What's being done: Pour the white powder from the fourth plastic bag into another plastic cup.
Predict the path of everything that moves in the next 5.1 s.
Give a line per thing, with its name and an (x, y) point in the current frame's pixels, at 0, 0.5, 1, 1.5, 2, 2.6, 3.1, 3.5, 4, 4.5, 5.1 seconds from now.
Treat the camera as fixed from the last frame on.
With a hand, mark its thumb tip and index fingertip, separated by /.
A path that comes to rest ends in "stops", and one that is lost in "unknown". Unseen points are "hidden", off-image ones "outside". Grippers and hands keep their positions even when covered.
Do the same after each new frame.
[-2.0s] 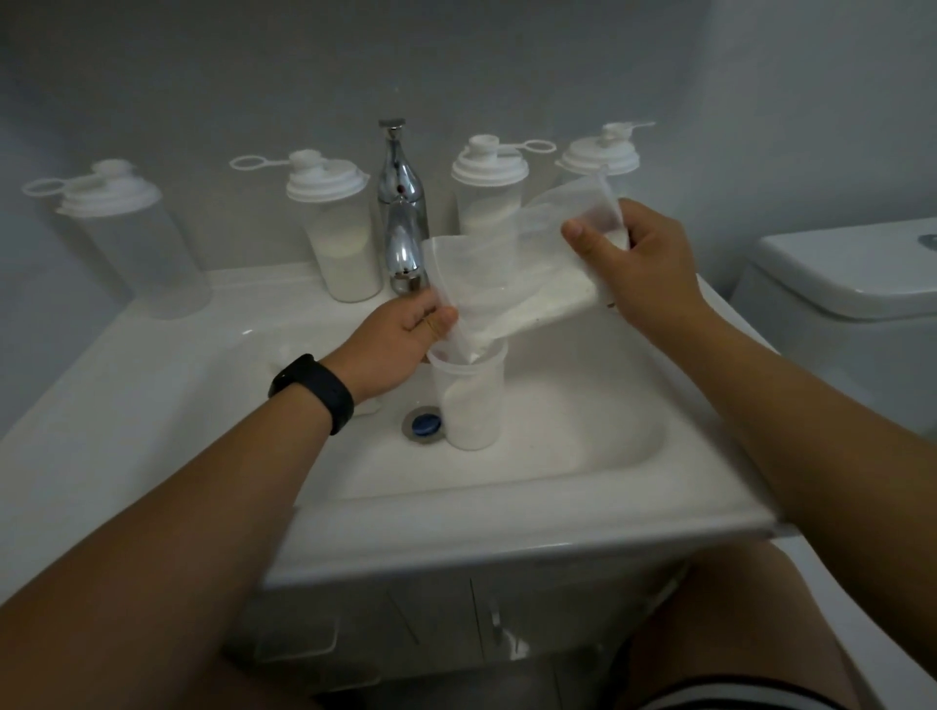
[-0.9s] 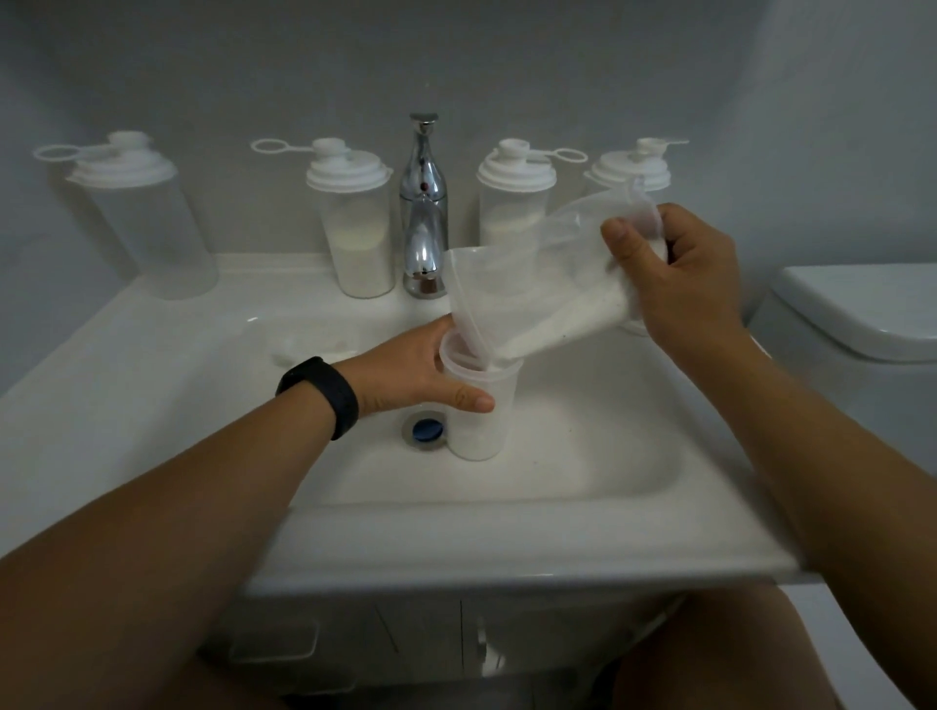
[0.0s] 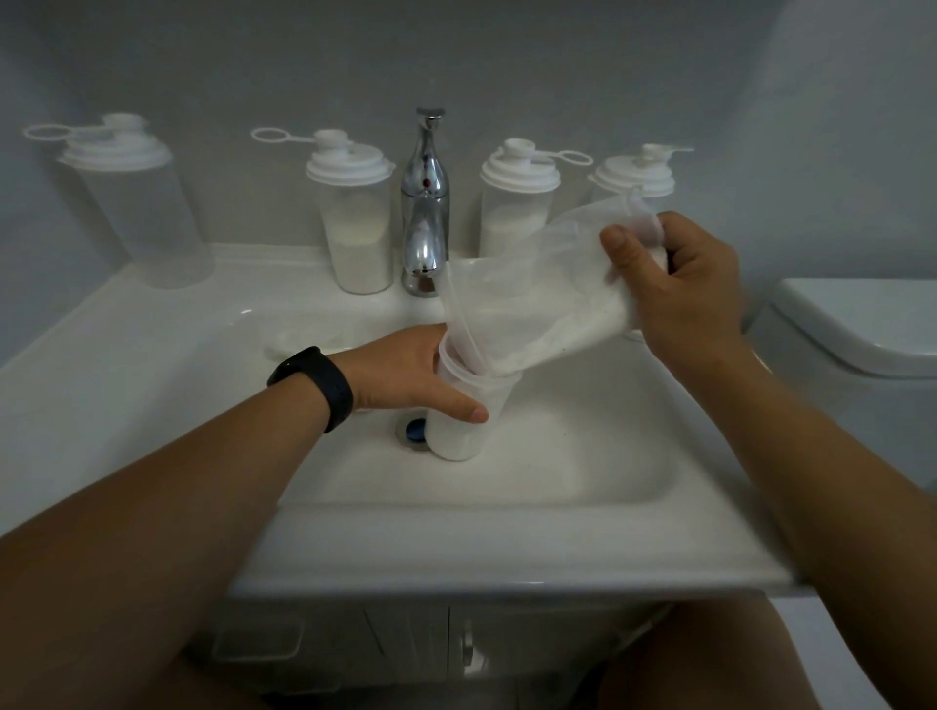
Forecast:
right hand: (611, 231)/(616, 262) (612, 229)/(621, 270) (612, 230)/(617, 262) (610, 229)/(620, 262) (606, 230)/(614, 269) (611, 224)/(616, 266) (612, 225)/(614, 264) (627, 217)/(612, 257) (619, 221)/(607, 260) (618, 221)/(607, 266) (626, 218)/(631, 271)

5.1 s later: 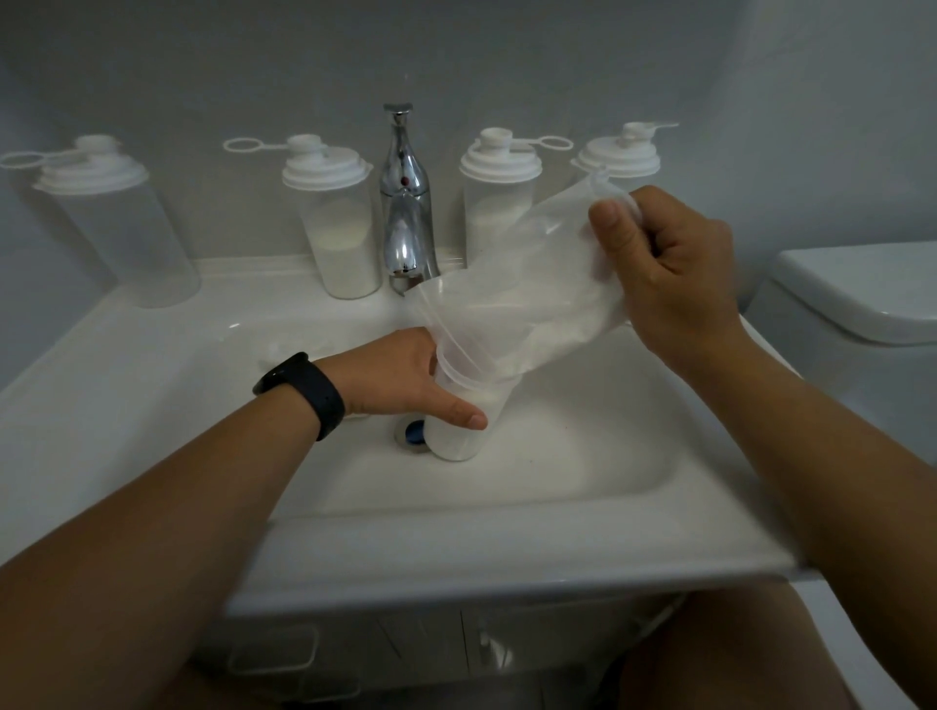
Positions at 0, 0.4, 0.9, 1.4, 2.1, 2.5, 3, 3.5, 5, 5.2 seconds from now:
clear plastic zip bag: (523, 283) (522, 284) (524, 282) (525, 282) (515, 306) (511, 287) (509, 275) (502, 271) (493, 263) (492, 262)
left hand: (480, 423)/(492, 362) (477, 422)/(489, 370) (480, 422)/(490, 365) (479, 421)/(493, 358) (464, 313)/(495, 305) (454, 302)/(477, 307) (451, 309)/(472, 315) (442, 313)/(468, 311) stops
right hand: (606, 201)/(617, 255) (604, 201)/(614, 254) (609, 198)/(609, 251) (611, 194)/(601, 246) (569, 247)/(573, 286) (573, 240)/(589, 277) (584, 224)/(597, 266) (578, 225)/(580, 247) (598, 225)/(589, 220) (601, 221)/(590, 215)

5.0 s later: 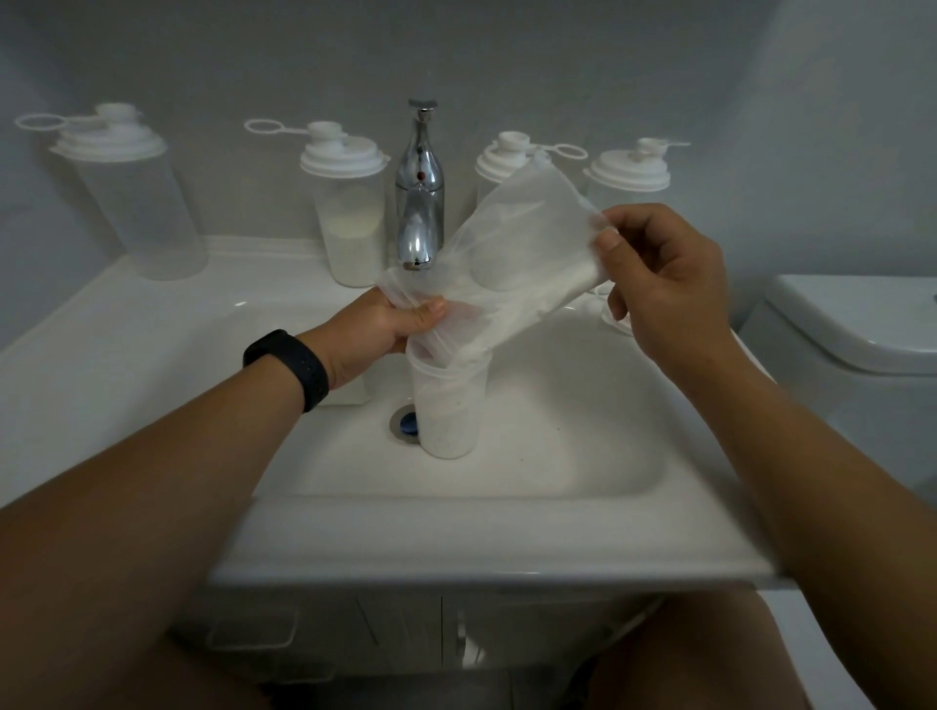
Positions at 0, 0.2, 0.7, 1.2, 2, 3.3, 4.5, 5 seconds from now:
right hand: (607, 235)/(599, 229) (610, 231)/(600, 225) (608, 230)/(600, 222) (609, 232)/(609, 213) (616, 227)/(619, 208) (626, 217)/(631, 200) (571, 250)/(589, 212) (575, 249)/(595, 207)

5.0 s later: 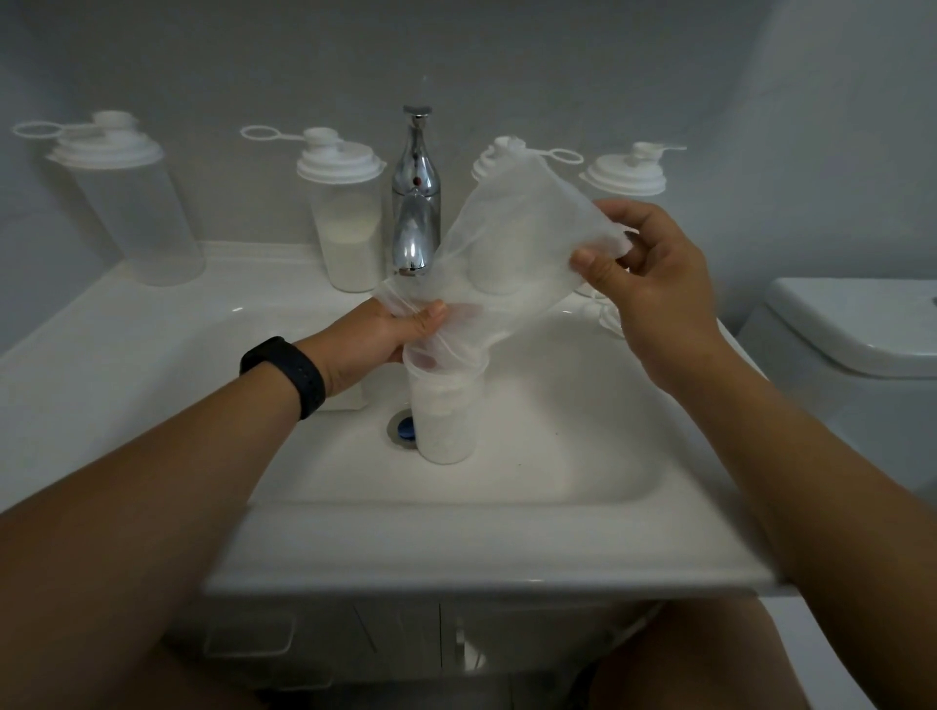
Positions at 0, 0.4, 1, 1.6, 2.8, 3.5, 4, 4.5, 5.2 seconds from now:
clear plastic zip bag: (504, 259) (503, 259) (500, 264) (501, 262) (499, 244) (495, 243) (498, 242) (509, 235) outside
left hand: (445, 307)/(465, 305) (449, 308)/(463, 305) (444, 308)/(464, 306) (447, 305)/(467, 309) (441, 291)/(469, 292) (439, 288)/(468, 288) (439, 278)/(464, 277) (452, 273)/(449, 288) (860, 386)/(792, 447)
right hand: (570, 254)/(590, 212) (571, 249)/(590, 216) (577, 251)/(588, 210) (604, 235)/(614, 215) (556, 266)/(565, 240) (543, 269)/(558, 245) (538, 271)/(551, 247) (554, 258)/(553, 242) outside

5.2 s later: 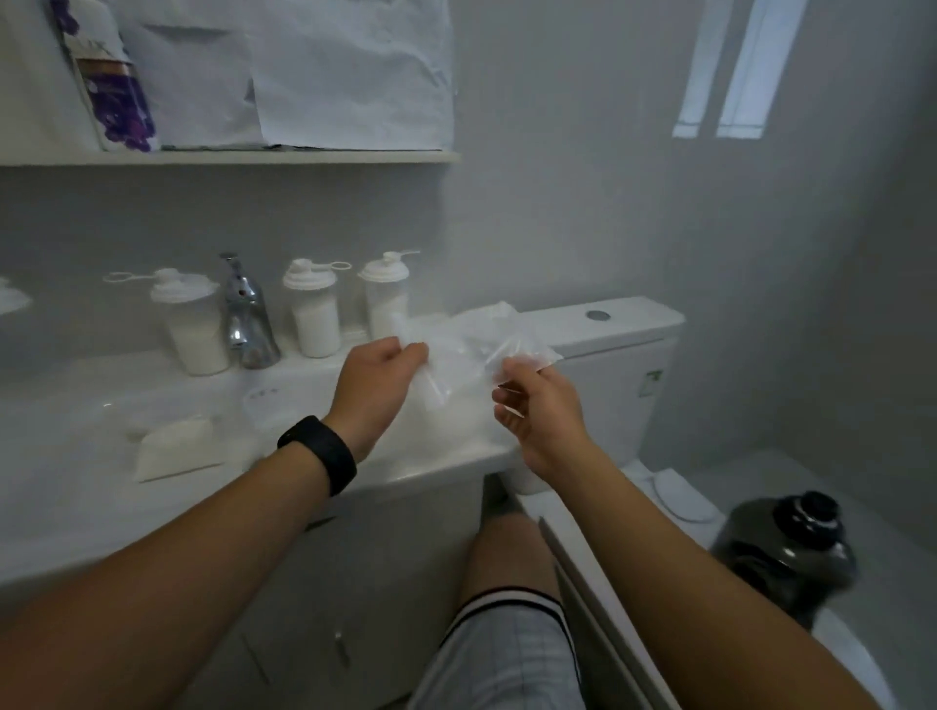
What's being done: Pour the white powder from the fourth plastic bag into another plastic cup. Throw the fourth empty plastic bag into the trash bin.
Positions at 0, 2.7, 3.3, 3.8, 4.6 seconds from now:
clear plastic zip bag: (471, 351) outside hidden hidden hidden
translucent plastic cup: (278, 413) (278, 413) (278, 413) (278, 413) (280, 437)
left hand: (423, 347)/(413, 381) (646, 652)/(629, 657) (391, 423)/(405, 416) (234, 412)/(192, 401) (304, 431)/(290, 407)
right hand: (502, 366)/(499, 365) (610, 666)/(608, 645) (451, 398)/(478, 412) (347, 374)/(364, 357) (379, 362)/(396, 326)

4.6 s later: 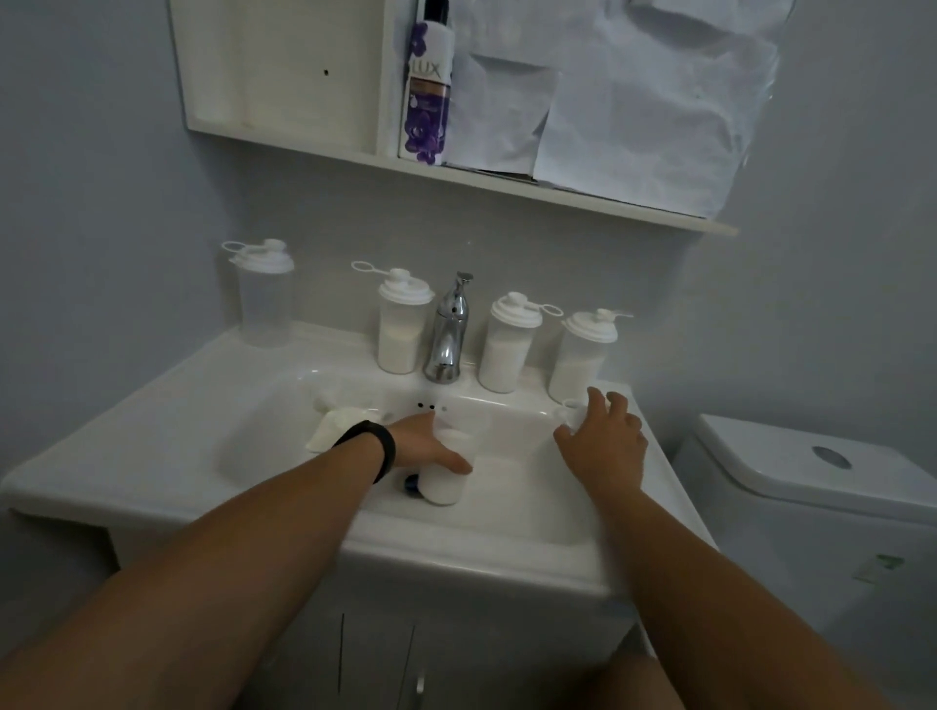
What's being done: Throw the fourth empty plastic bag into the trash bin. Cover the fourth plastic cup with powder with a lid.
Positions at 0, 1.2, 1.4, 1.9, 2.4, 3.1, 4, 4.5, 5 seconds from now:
translucent plastic cup: (447, 468) (466, 443) (462, 451) (458, 453) (451, 448) (460, 440) (307, 315) (331, 313) (328, 313)
white lid with loop: (578, 417) (496, 404) (486, 408) (481, 407) (470, 412) (484, 404) (312, 279) (334, 274) (331, 274)
left hand: (475, 475)/(462, 439) (481, 457)/(494, 406) (491, 458)/(498, 411) (492, 451)/(493, 415) (467, 463)/(483, 418) (493, 458)/(496, 411) (334, 318)/(318, 285) (321, 333)/(316, 334) (288, 324)/(238, 297)
right hand: (563, 426)/(592, 393) (470, 414)/(474, 386) (460, 413)/(464, 391) (454, 409)/(459, 392) (448, 428)/(456, 385) (449, 415)/(488, 352) (300, 282)/(317, 268) (320, 309)/(335, 304) (304, 346)/(313, 331)

